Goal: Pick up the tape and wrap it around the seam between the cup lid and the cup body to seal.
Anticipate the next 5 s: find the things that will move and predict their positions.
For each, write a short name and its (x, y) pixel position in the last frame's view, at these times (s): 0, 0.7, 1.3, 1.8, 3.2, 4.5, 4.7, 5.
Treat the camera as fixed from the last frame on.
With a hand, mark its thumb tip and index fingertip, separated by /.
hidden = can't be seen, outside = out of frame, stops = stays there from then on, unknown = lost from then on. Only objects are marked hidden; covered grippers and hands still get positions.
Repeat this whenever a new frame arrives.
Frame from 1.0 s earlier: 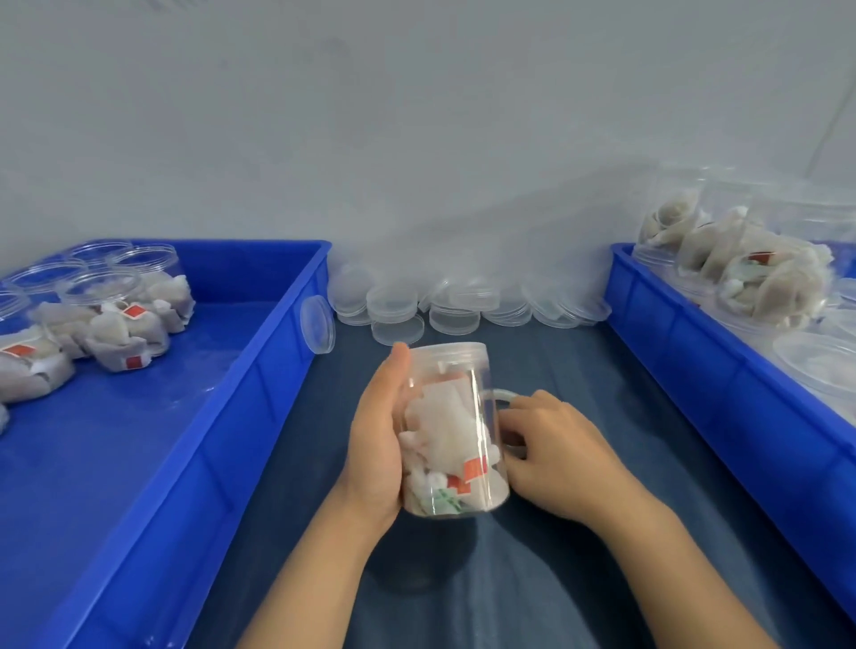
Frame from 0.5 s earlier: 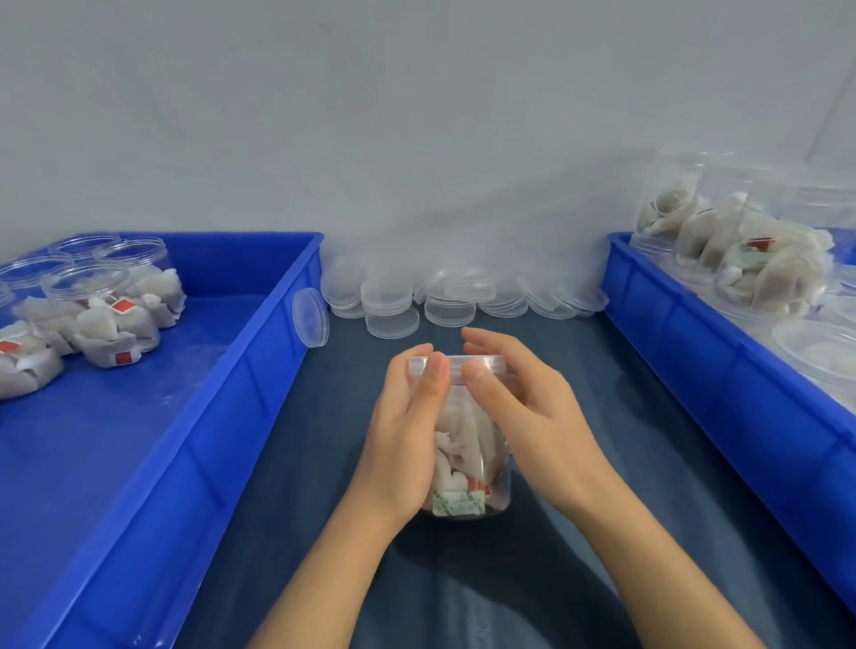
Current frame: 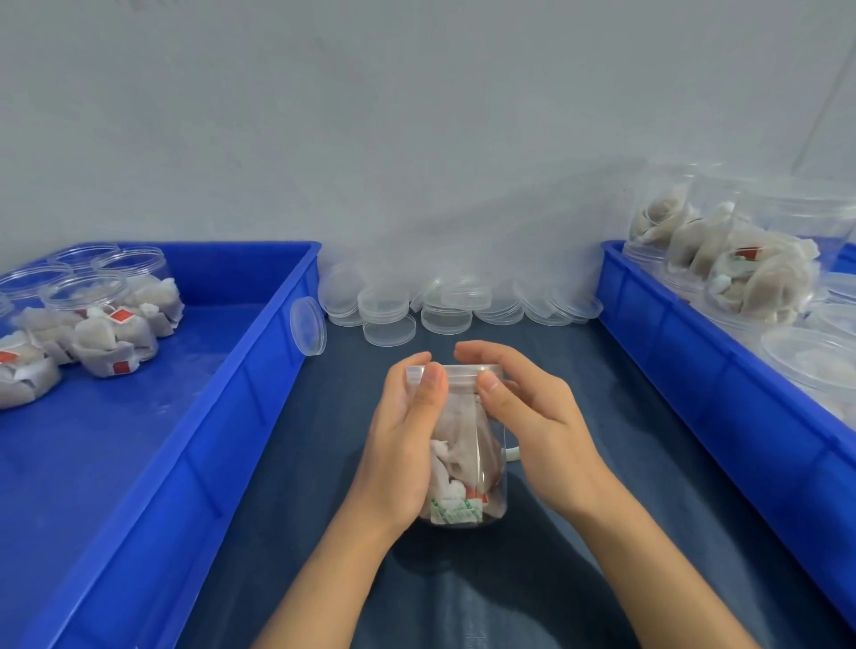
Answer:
clear lidded plastic cup of tea bags: (459, 446) (457, 446) (457, 448) (458, 447) (467, 437) (479, 425) (483, 427) (487, 426)
left hand: (440, 368)/(441, 356) (445, 385)/(439, 356) (436, 394)/(441, 364) (439, 376)/(437, 355) (453, 375)/(462, 369) (458, 371)/(466, 361) (461, 375)/(466, 363) (478, 381)/(482, 365)
right hand: (482, 377)/(459, 351) (492, 384)/(461, 358) (495, 381)/(461, 353) (488, 375)/(466, 356) (477, 376)/(473, 356) (495, 372)/(496, 338) (499, 369)/(498, 332) (501, 363)/(502, 327)

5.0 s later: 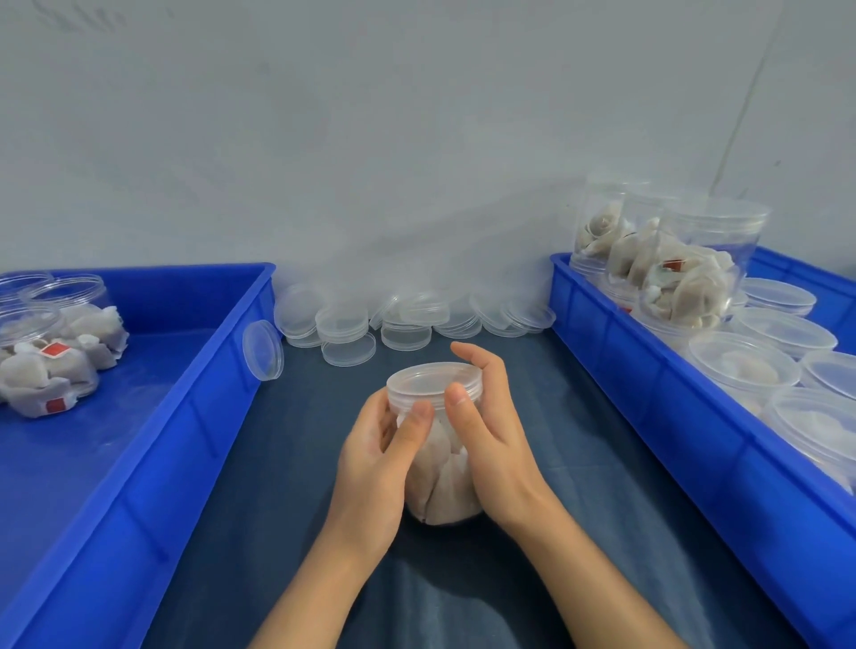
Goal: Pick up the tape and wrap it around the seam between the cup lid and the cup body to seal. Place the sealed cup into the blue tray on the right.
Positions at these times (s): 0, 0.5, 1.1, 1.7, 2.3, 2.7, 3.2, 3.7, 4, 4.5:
clear lidded plastic cup of tea bags: (439, 444) (439, 447) (427, 443) (424, 447) (424, 444) (436, 440) (444, 437) (568, 383) (729, 300) (768, 305)
left hand: (427, 400)/(433, 384) (408, 397)/(420, 384) (430, 405)/(412, 375) (407, 397)/(416, 380) (400, 393)/(420, 376) (450, 436)/(422, 394) (456, 433)/(436, 388) (581, 415)/(565, 365) (723, 328)/(700, 278) (774, 318)/(710, 261)
right hand: (447, 383)/(451, 345) (458, 371)/(449, 348) (465, 371)/(438, 368) (455, 365)/(428, 369) (435, 380)/(427, 369) (450, 379)/(444, 369) (448, 377)/(451, 366) (535, 352)/(552, 296) (713, 252)/(738, 207) (774, 253)/(793, 218)

